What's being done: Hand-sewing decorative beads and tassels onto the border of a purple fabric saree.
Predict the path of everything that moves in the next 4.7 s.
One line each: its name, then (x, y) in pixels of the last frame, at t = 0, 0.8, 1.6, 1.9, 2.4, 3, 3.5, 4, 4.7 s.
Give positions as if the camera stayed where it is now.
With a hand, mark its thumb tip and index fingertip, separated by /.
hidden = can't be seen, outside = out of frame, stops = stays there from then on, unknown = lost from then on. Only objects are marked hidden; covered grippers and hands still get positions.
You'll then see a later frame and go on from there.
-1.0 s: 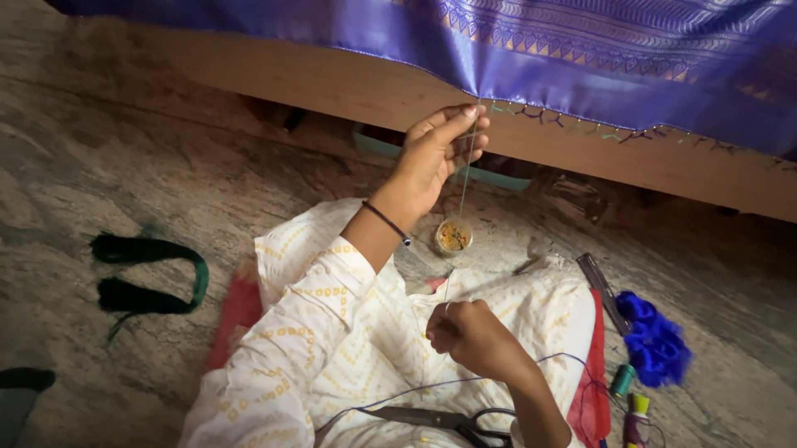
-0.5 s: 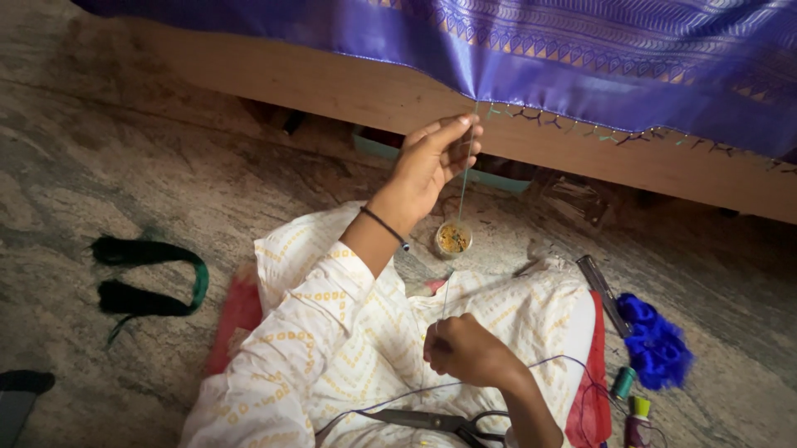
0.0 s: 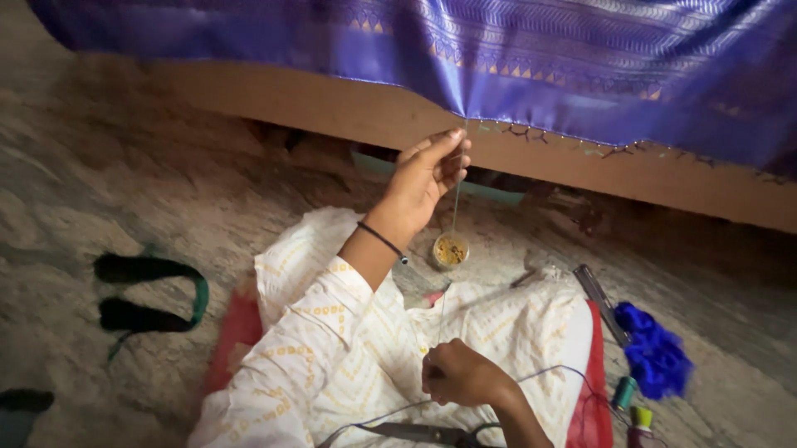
needle with green thread: (455, 214) (471, 187) (461, 142) (457, 137) (467, 155) (450, 204) (444, 218) (457, 141) (467, 135)
left hand: (453, 136)/(459, 136) (448, 147)/(450, 142) (443, 141)/(454, 142) (441, 138)/(452, 141) (461, 164)/(460, 158) (442, 149)/(447, 152) (461, 135)/(461, 140) (449, 150)/(453, 153) (461, 113)/(455, 144)
right hand: (431, 386)/(432, 389) (454, 292)/(446, 284) (469, 165)/(475, 165) (467, 162)/(473, 168) (475, 172)/(476, 152) (453, 337)/(448, 336) (449, 368)/(447, 363) (467, 142)/(458, 136) (481, 147)/(481, 141)

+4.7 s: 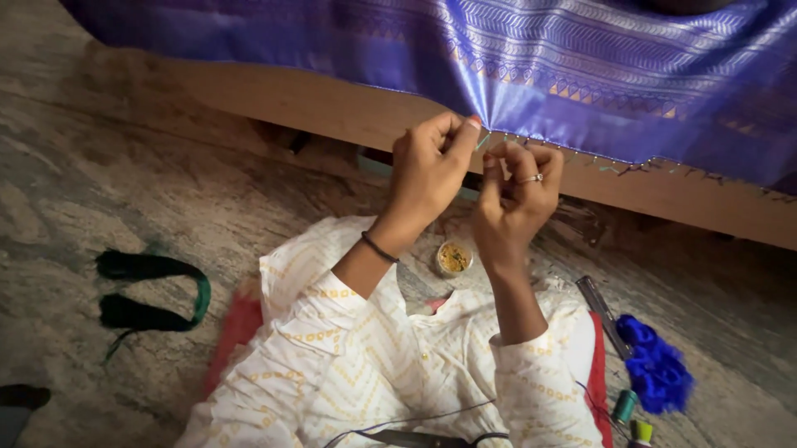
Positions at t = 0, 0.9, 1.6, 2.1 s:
needle with green thread: (482, 142) (497, 143) (518, 138) (519, 140)
left hand: (476, 120)/(469, 151) (510, 100)/(489, 148) (512, 135)/(510, 134) (508, 128)/(513, 129)
right hand: (495, 155)/(495, 149) (501, 156)/(500, 150) (535, 139)/(541, 128) (512, 146)/(520, 135)

